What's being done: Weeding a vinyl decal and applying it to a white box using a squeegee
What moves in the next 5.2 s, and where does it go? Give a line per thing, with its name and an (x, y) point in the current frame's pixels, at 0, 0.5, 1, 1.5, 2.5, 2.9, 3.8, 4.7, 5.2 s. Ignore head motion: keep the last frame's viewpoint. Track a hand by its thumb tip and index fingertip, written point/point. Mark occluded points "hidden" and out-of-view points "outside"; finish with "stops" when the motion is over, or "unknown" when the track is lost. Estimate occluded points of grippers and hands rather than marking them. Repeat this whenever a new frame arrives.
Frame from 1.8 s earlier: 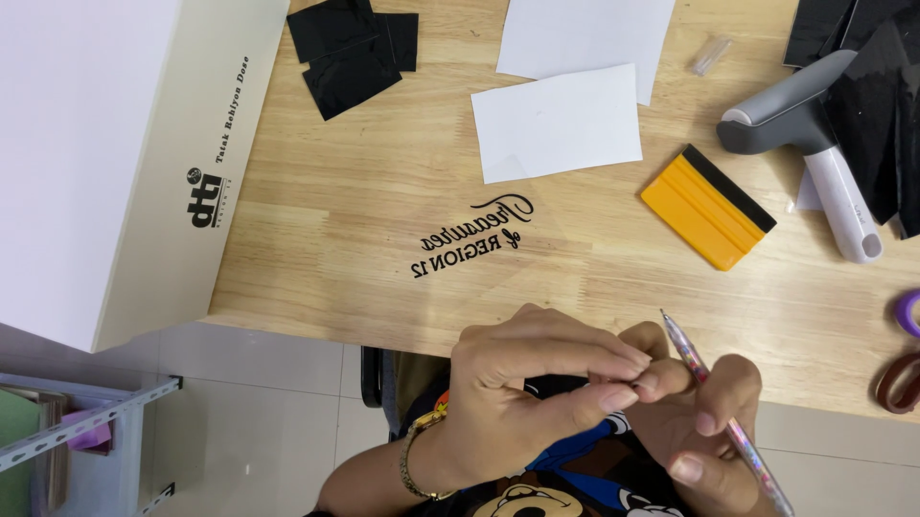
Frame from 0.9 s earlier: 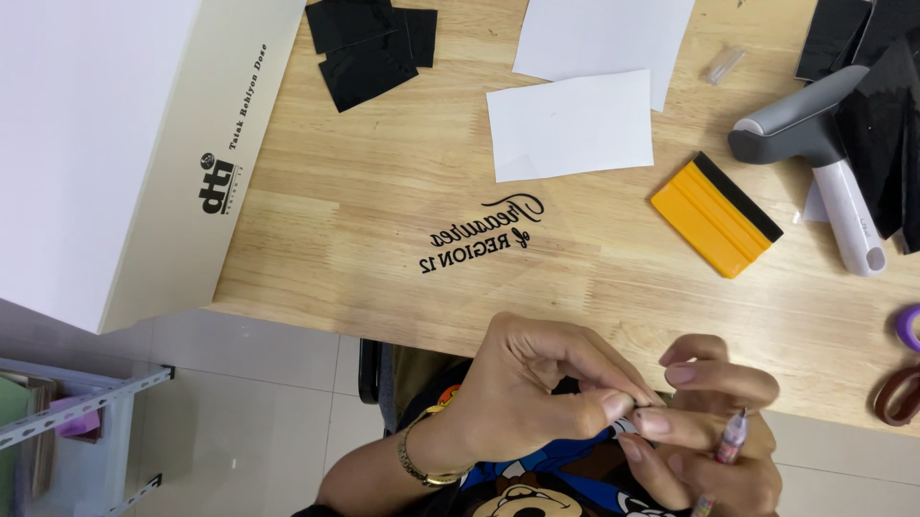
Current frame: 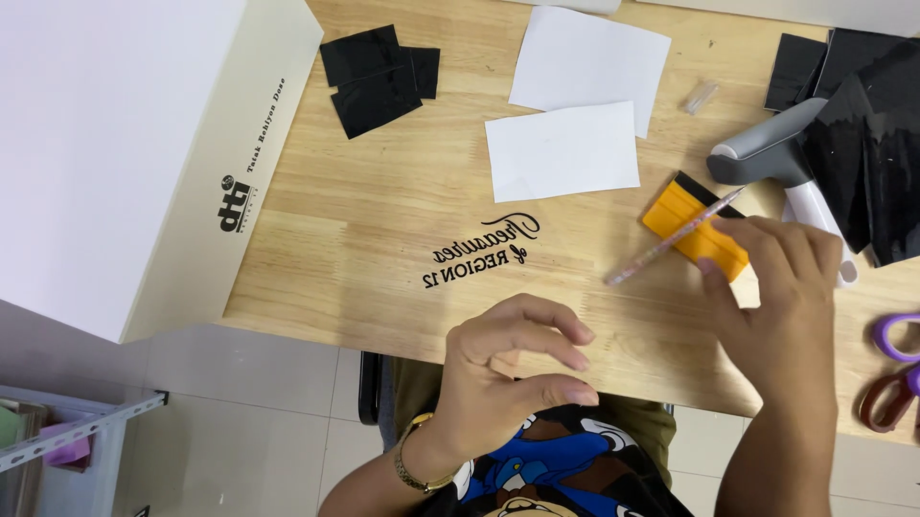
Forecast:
glittery pink weeding pen: (676, 236) (666, 228) (666, 228) (666, 385) (641, 204) stops
tiny black vinyl scrap: hidden hidden hidden hidden hidden (779, 340) (784, 343) (818, 449) (776, 462)
left hand: (596, 395)/(578, 364) (620, 434)/(573, 424) (651, 400)/(640, 365) (637, 332)/(627, 283) (742, 332)/(737, 295) (810, 456)/(797, 344) (793, 472)/(798, 340) (810, 471)/(832, 472) (788, 478)/(800, 482)
right hand: (708, 261)/(719, 225) (691, 326)/(696, 313) (711, 394)/(724, 347) (697, 290)/(717, 285) (810, 367)/(883, 362) (776, 477)/(878, 492) (796, 478)/(869, 464) (794, 473)/(844, 463) (793, 469)/(844, 469)

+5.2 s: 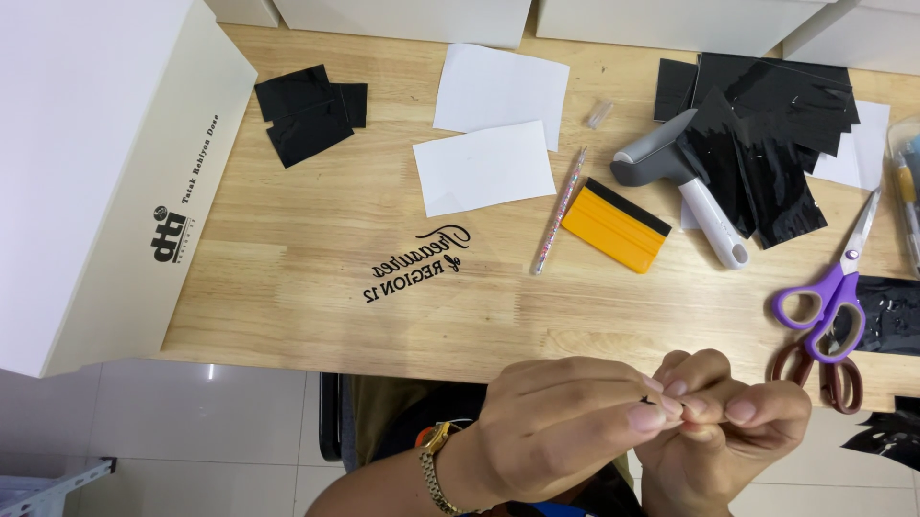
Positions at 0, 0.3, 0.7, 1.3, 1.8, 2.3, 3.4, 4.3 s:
tiny black vinyl scrap: (647, 401) (655, 427) (657, 405) (650, 416) (620, 345) (640, 351) (643, 361) (621, 333)
left hand: (664, 417)/(656, 409) (660, 436)/(661, 443) (649, 433)/(653, 416) (655, 427)/(652, 425) (659, 410)/(616, 359) (660, 407)/(638, 362) (653, 400)/(641, 371) (650, 404)/(606, 329)
right hand: (692, 423)/(735, 418) (684, 428)/(731, 421) (684, 433)/(734, 428) (683, 431)/(735, 427) (691, 420)/(730, 405) (689, 418)/(742, 381) (684, 405)/(745, 415) (676, 399)/(745, 426)

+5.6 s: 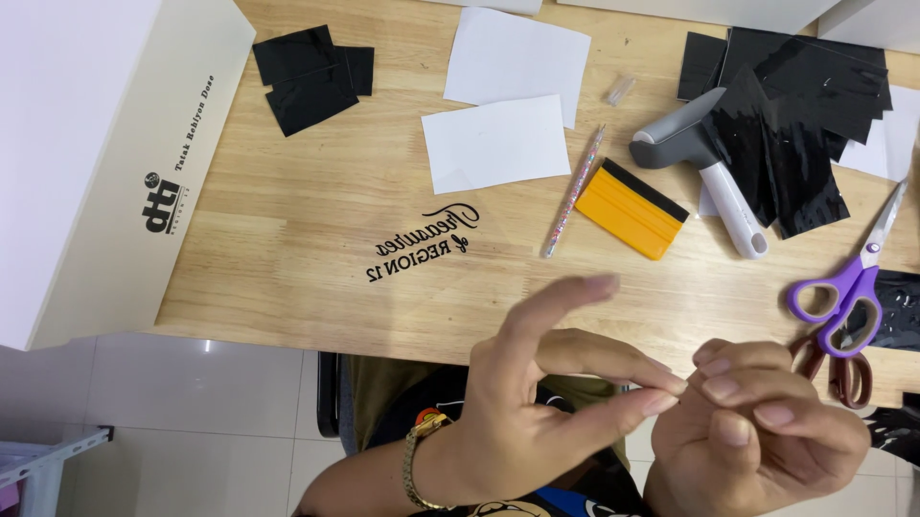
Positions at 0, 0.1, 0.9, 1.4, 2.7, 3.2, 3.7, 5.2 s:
tiny black vinyl scrap: (601, 285) (598, 283) (589, 258) (562, 226) hidden (637, 410) (631, 444) hidden
left hand: (663, 403)/(608, 288) (660, 411)/(610, 270) (608, 488)/(585, 256) (601, 466)/(554, 234) (564, 387)/(597, 267) (630, 400)/(636, 398) (624, 451)/(630, 395) (632, 413)/(640, 397)
right hand: (717, 400)/(773, 417) (734, 421)/(765, 415) (626, 478)/(609, 463) (616, 447)/(603, 442) (639, 433)/(669, 429) (633, 419)/(670, 398) (627, 407)/(715, 432) (640, 405)/(720, 447)

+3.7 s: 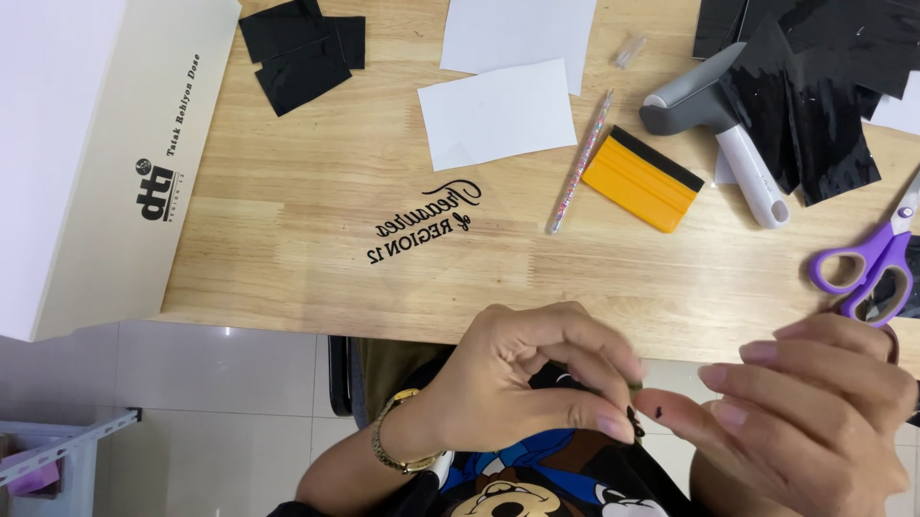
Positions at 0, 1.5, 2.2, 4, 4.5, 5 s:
tiny black vinyl scrap: (634, 424) hidden (587, 345) hidden hidden hidden
left hand: (626, 431)/(634, 372) (636, 391)/(644, 374) (579, 346)/(587, 328) unknown
right hand: (633, 384)/(726, 409) (647, 382)/(731, 425) (660, 390)/(723, 386) outside unknown

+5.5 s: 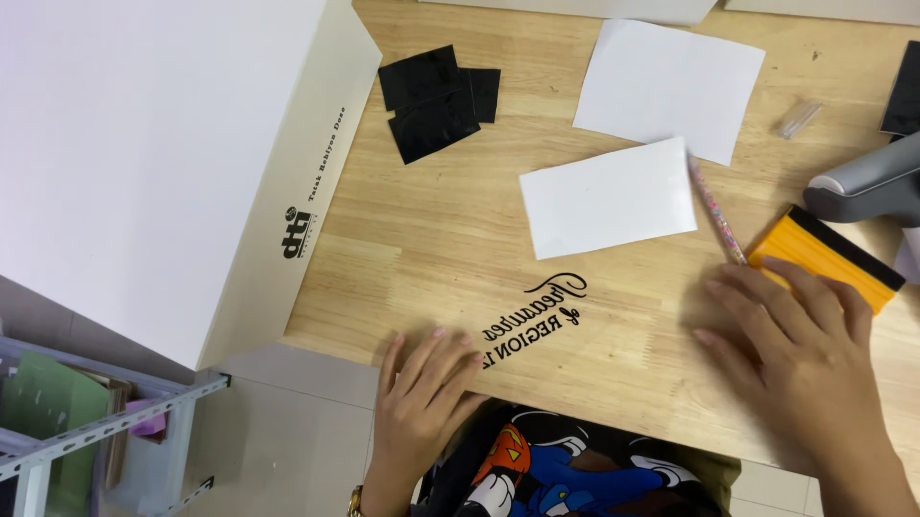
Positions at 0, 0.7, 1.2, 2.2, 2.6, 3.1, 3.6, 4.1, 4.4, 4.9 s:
glittery pink weeding pen: (719, 220) (735, 144) (752, 179) stops
clear transfer sheet with black lettering decal: (526, 325) (473, 412) (566, 404) (708, 282) (672, 289) (901, 261) (843, 309) (720, 317) (696, 370) (673, 405)
white box with dti logo: (151, 151) (151, 151) (151, 151) (155, 274) (174, 286) (420, 238) (518, 256) (506, 252) stops
white rectangular backing paper: (608, 198) (651, 145) (778, 57) stops
left hand: (488, 390)/(478, 357) (421, 412)/(422, 408) (533, 429)/(602, 461) (29, 458)/outside (63, 484)/(95, 421) (206, 411)/(253, 358) (310, 373)/(332, 326) outside/(482, 444) (581, 442)/(578, 398) (584, 423)/(585, 399)
right hand: (704, 326)/(719, 286) (651, 254)/(678, 185) (612, 455)/(619, 434) (817, 282)/(810, 272) (837, 319)/(845, 291) outside outside (875, 409)/(884, 381) (805, 425)/(852, 386) (802, 452)/(870, 443)

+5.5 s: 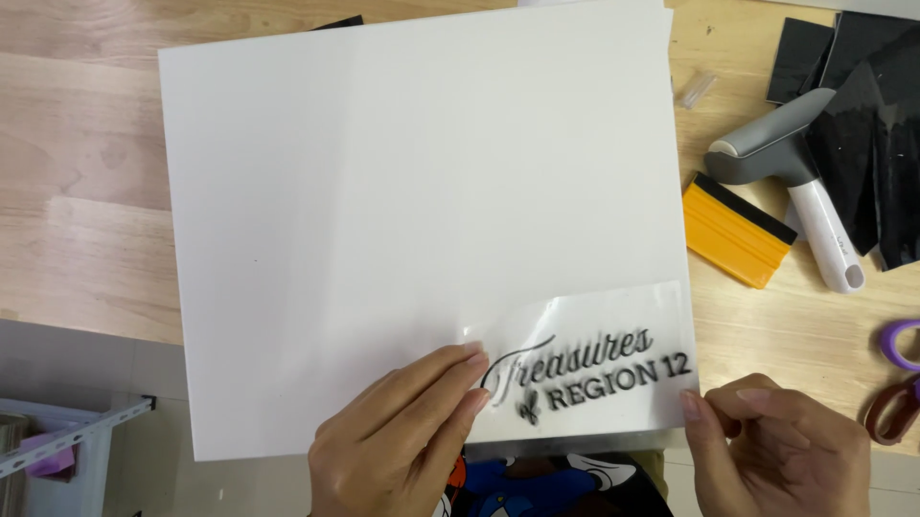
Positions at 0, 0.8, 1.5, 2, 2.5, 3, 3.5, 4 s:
clear transfer sheet with black lettering decal: (582, 371) (639, 461) (617, 412) (593, 375) (587, 368) stops
left hand: (477, 381)/(481, 362) (486, 507)/outside (504, 393)/(487, 372) (479, 350)/(476, 315) (475, 338)/(477, 302) stops
right hand: (697, 399)/(734, 403) (698, 420)/(705, 382) (713, 429)/(768, 427) (703, 414)/(753, 427) (693, 414)/(750, 433) (698, 415)/(742, 441) (698, 415)/(744, 441) (694, 415)/(737, 439)

